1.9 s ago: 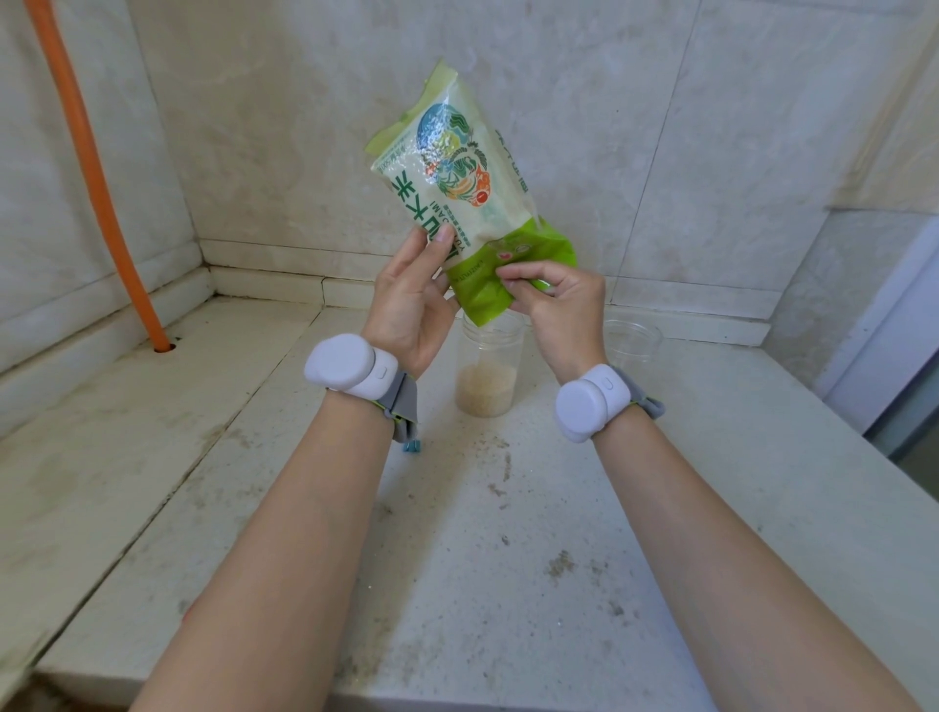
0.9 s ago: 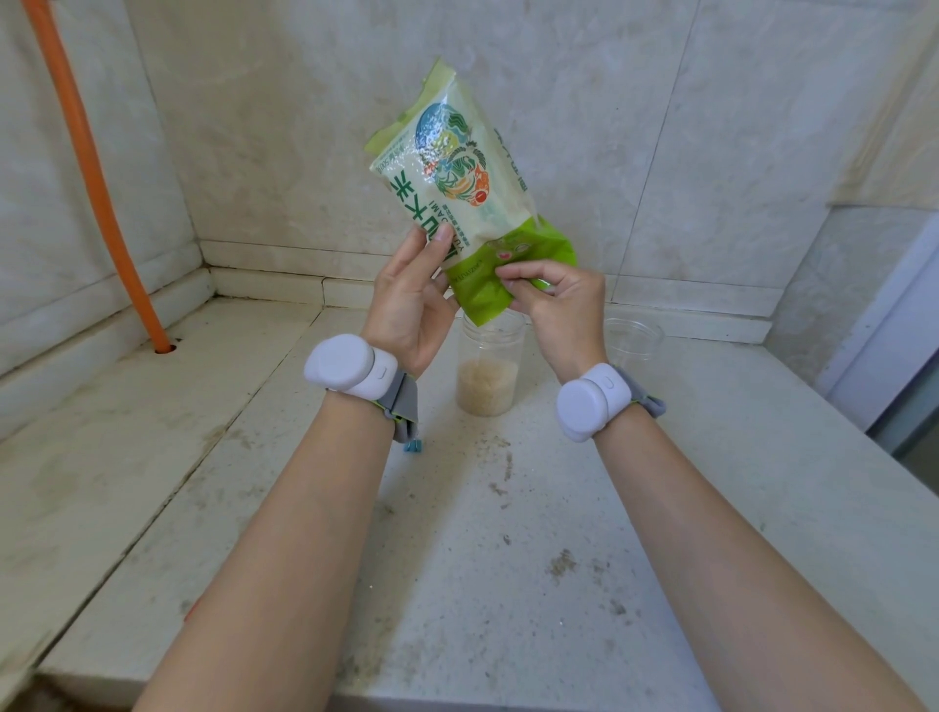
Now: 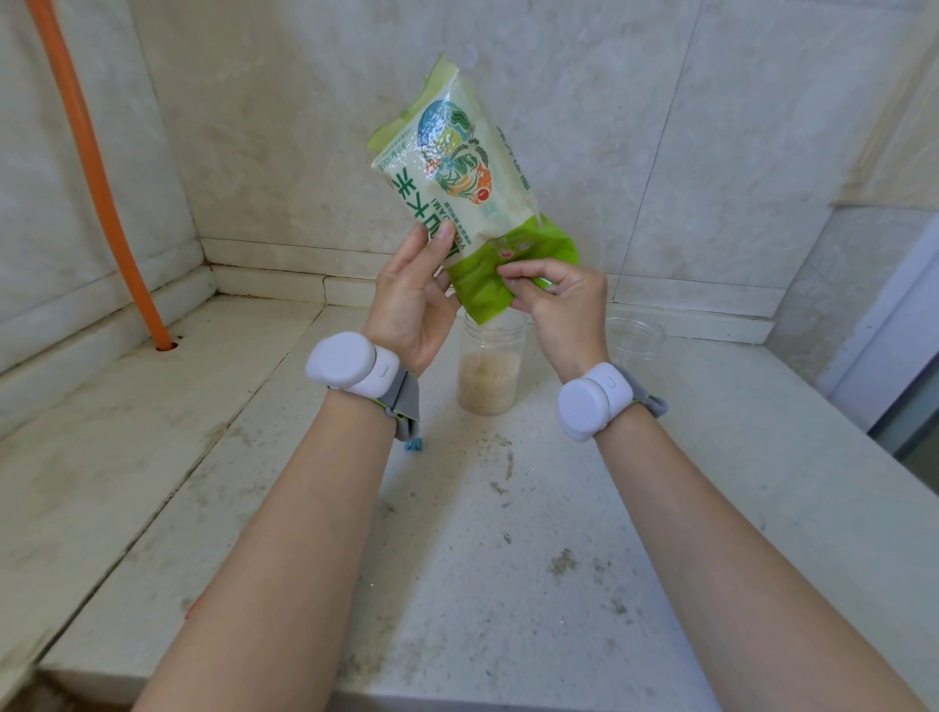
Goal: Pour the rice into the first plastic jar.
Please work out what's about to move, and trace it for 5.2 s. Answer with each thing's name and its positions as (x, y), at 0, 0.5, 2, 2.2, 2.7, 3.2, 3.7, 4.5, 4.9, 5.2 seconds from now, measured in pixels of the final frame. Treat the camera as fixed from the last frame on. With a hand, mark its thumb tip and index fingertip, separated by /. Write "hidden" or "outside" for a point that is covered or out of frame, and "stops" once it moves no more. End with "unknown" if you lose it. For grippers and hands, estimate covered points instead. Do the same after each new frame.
green and white rice bag: (471, 194) (472, 193) (471, 194) (471, 194) (470, 195) (470, 194) (471, 193) (447, 193) (426, 230) (416, 254)
left hand: (452, 234)/(465, 213) (454, 234)/(465, 211) (453, 234)/(464, 210) (453, 234)/(467, 210) (453, 234)/(465, 210) (452, 233)/(463, 209) (454, 235)/(466, 210) (432, 226)/(442, 202) (412, 250)/(422, 236) (401, 263)/(427, 247)
right hand: (507, 279)/(501, 265) (509, 278)/(501, 266) (506, 277)/(500, 264) (507, 277)/(499, 266) (507, 277)/(501, 266) (507, 278)/(501, 267) (510, 275)/(503, 264) (499, 262)/(487, 255) (487, 268)/(469, 259) (471, 261)/(459, 251)

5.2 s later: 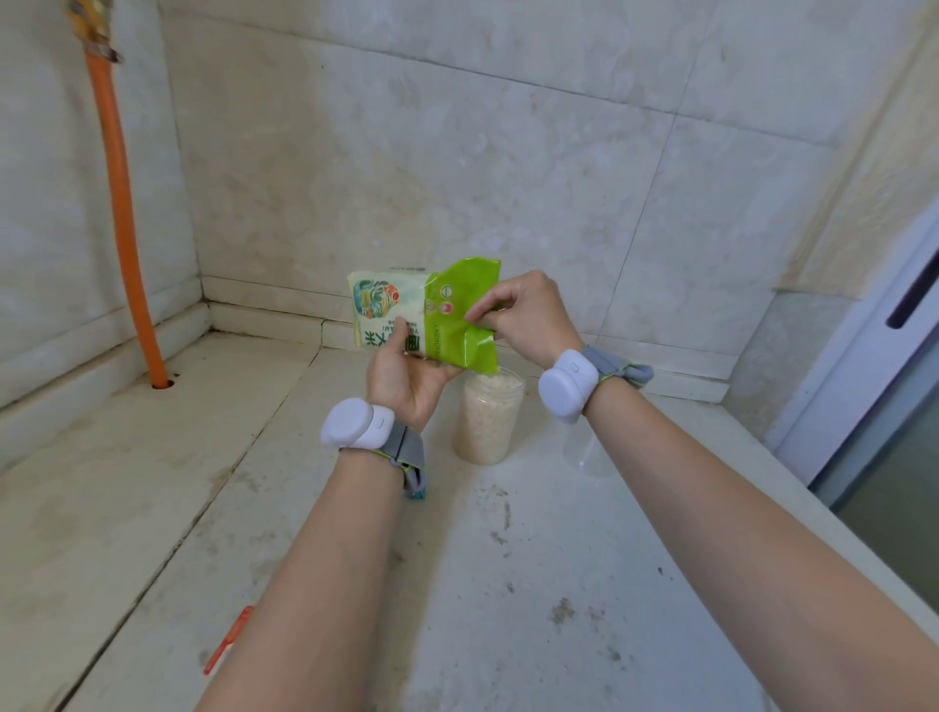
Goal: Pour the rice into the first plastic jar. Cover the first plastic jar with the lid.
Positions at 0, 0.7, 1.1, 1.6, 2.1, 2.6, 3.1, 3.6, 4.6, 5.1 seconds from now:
green and white rice bag: (427, 313) (404, 326) (413, 324) (426, 336) (440, 319) stops
clear plastic jar: (490, 415) (490, 415) (490, 415) (490, 415) (490, 415) (490, 415) (491, 415) (497, 416) (507, 415) (521, 424)
left hand: (411, 320)/(435, 306) (405, 349)/(429, 330) (414, 341)/(449, 380) (431, 351)/(385, 357) (398, 333)/(416, 348) (417, 322)/(448, 344) (475, 369)/(483, 373) (482, 376)/(487, 374) (485, 368)/(492, 375) (477, 370)/(477, 368)
right hand: (477, 322)/(467, 314) (437, 341)/(445, 323) (441, 309)/(447, 305) (458, 318)/(457, 319) (481, 289)/(472, 289) (515, 309)/(502, 321) (465, 431)/(505, 394) (473, 426)/(513, 395) (479, 428)/(522, 392) (498, 434)/(529, 405)

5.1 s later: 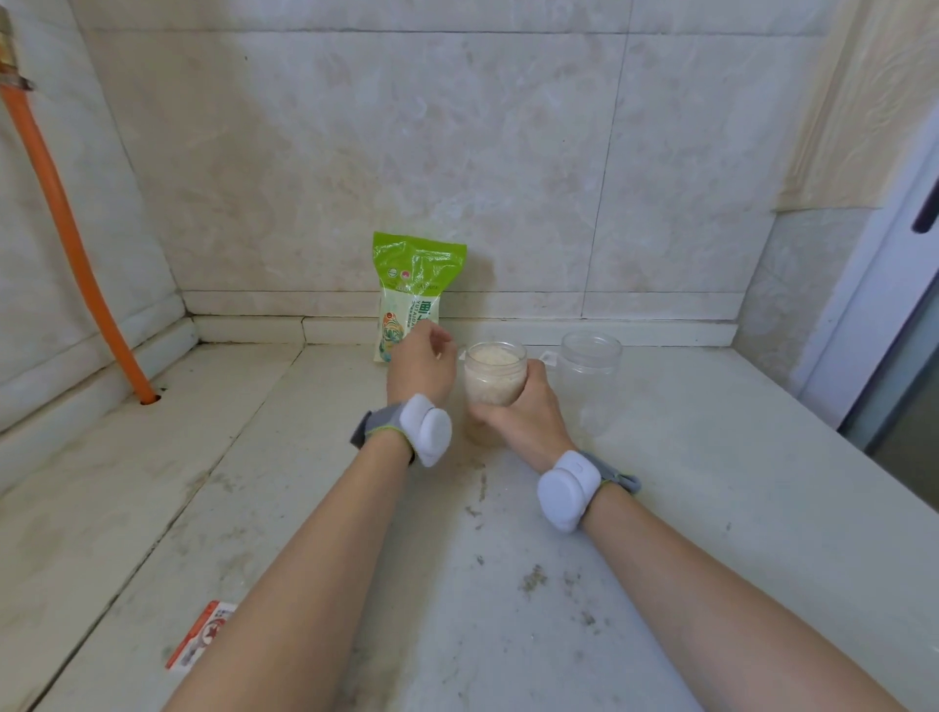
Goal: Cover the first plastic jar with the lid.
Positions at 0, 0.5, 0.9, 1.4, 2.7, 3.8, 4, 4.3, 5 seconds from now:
clear jar lid with white label: hidden hidden hidden (482, 344) (456, 336) (478, 350) stops
left hand: (447, 344)/(449, 342) (467, 373)/(468, 356) (465, 365)/(468, 369) (504, 348)/(500, 337) (485, 341)/(460, 321) (496, 362)/(472, 339) (497, 365)/(461, 326) (500, 362)/(466, 322) (512, 364)/(448, 304)
right hand: (468, 406)/(501, 372) (471, 410)/(501, 373) (469, 412)/(498, 373) (467, 411)/(494, 369) (450, 410)/(488, 366) stops

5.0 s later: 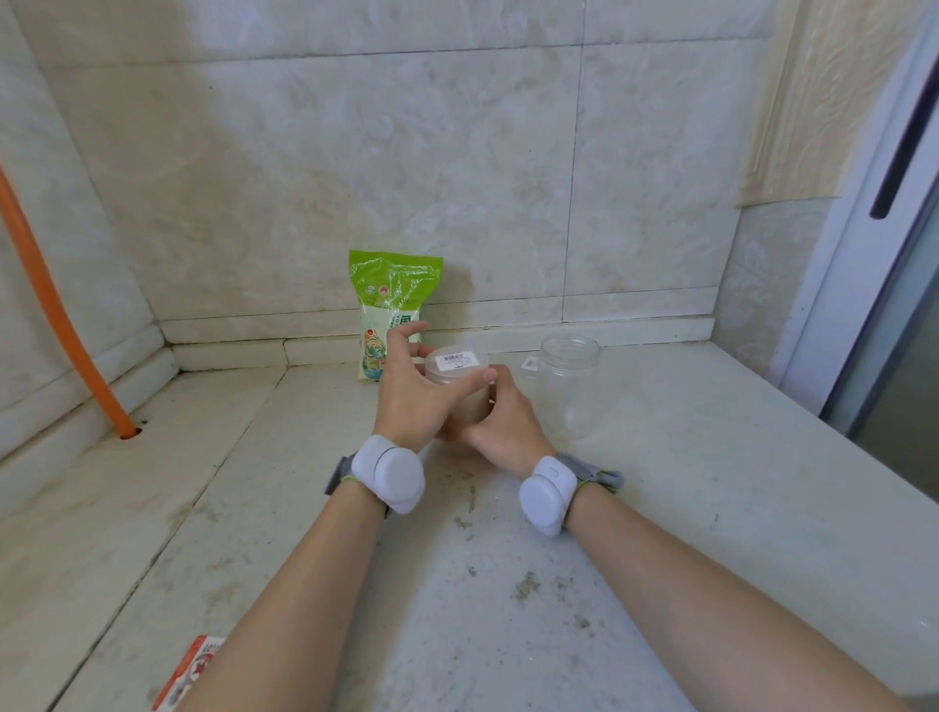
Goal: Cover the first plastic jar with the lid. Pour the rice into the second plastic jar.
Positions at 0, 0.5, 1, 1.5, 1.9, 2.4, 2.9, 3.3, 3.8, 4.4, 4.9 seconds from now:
clear plastic jar: (461, 402) (458, 402) (454, 372) (457, 340) stops
clear jar lid with white label: (458, 364) (456, 364) (452, 340) (456, 309) stops
clear plastic jar: (566, 385) (566, 385) (566, 385) (566, 385) (566, 385) (565, 386) (493, 400) (464, 400) (461, 397) (470, 396) (472, 394)
left hand: (493, 373)/(427, 318) (478, 377)/(431, 327) (436, 362)/(413, 351) (411, 371)/(415, 371) (427, 373)/(429, 375) (440, 374)/(439, 378) (502, 382)/(474, 349) (490, 385)/(455, 345) (488, 386)/(453, 345) (496, 379)/(456, 335) (425, 348)/(359, 332)
right hand: (429, 424)/(468, 377) (430, 428)/(469, 375) (434, 403)/(476, 358) (449, 367)/(467, 360) (478, 351)/(479, 338) (522, 375)/(594, 323) (467, 420)/(502, 367) (501, 424)/(502, 373) (528, 371)/(535, 355) (448, 418)/(477, 365) (449, 414)/(484, 364)

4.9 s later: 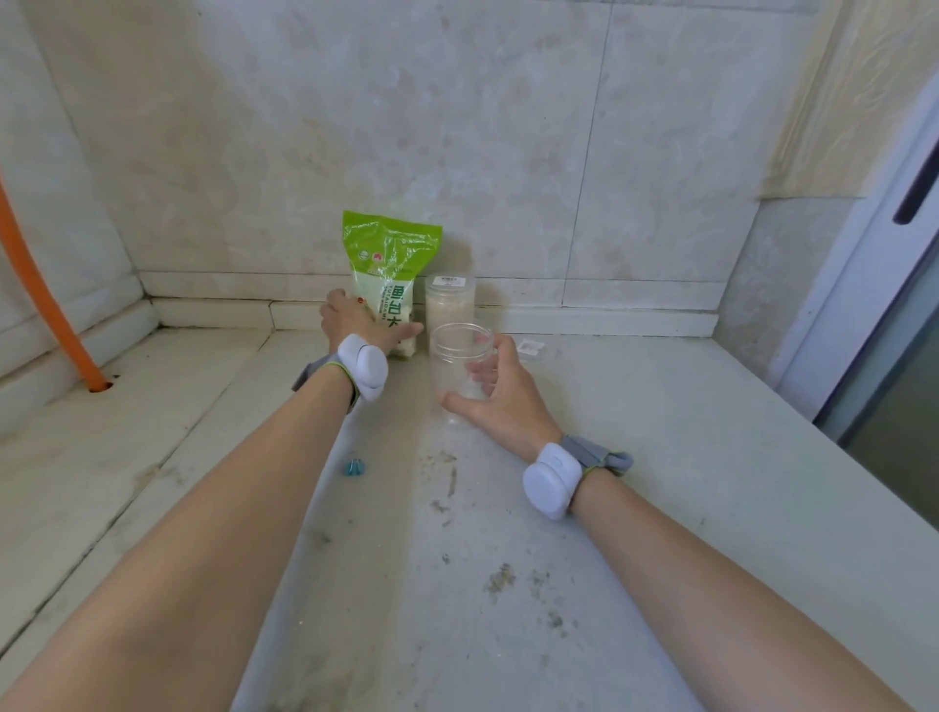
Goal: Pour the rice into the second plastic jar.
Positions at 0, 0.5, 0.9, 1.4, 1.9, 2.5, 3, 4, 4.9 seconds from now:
green and white rice bag: (389, 282) (377, 295) (363, 327) (359, 324) (359, 322) (348, 274) (343, 273) (359, 251) (378, 246)
left hand: (418, 322)/(349, 300) (408, 349)/(352, 320) (406, 380)/(338, 350) (411, 375)/(341, 346) (403, 386)/(343, 346) (383, 340)/(301, 349) (309, 289)/(357, 291) (318, 270)/(361, 247) (336, 262)/(363, 251)
right hand: (437, 393)/(477, 344) (437, 395)/(473, 347) (432, 398)/(476, 335) (354, 259)/(383, 222) (365, 252)/(379, 265) (354, 200)/(363, 205) (392, 208)/(365, 175) (446, 232)/(410, 239) (466, 284)/(437, 264)

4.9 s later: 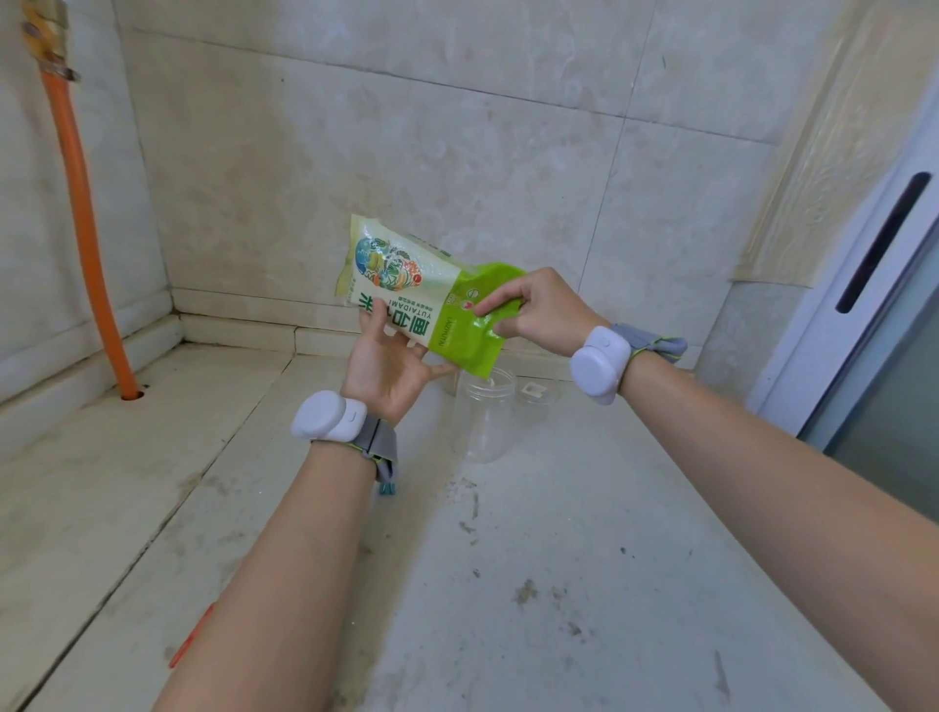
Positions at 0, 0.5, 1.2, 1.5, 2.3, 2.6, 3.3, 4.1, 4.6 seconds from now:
green and white rice bag: (431, 294) (436, 288) (438, 286) (439, 288) (447, 281) (452, 281) stops
left hand: (386, 301)/(404, 293) (392, 297)/(396, 281) (394, 291)/(396, 275) (398, 295)/(399, 278) (423, 306)/(423, 279) (438, 312)/(433, 276) (430, 306)/(429, 278) (431, 308)/(411, 283) (430, 304)/(422, 275)
right hand: (499, 331)/(475, 312) (498, 338)/(475, 321) (499, 331)/(482, 318) (497, 332)/(478, 320) (504, 332)/(490, 323) stops

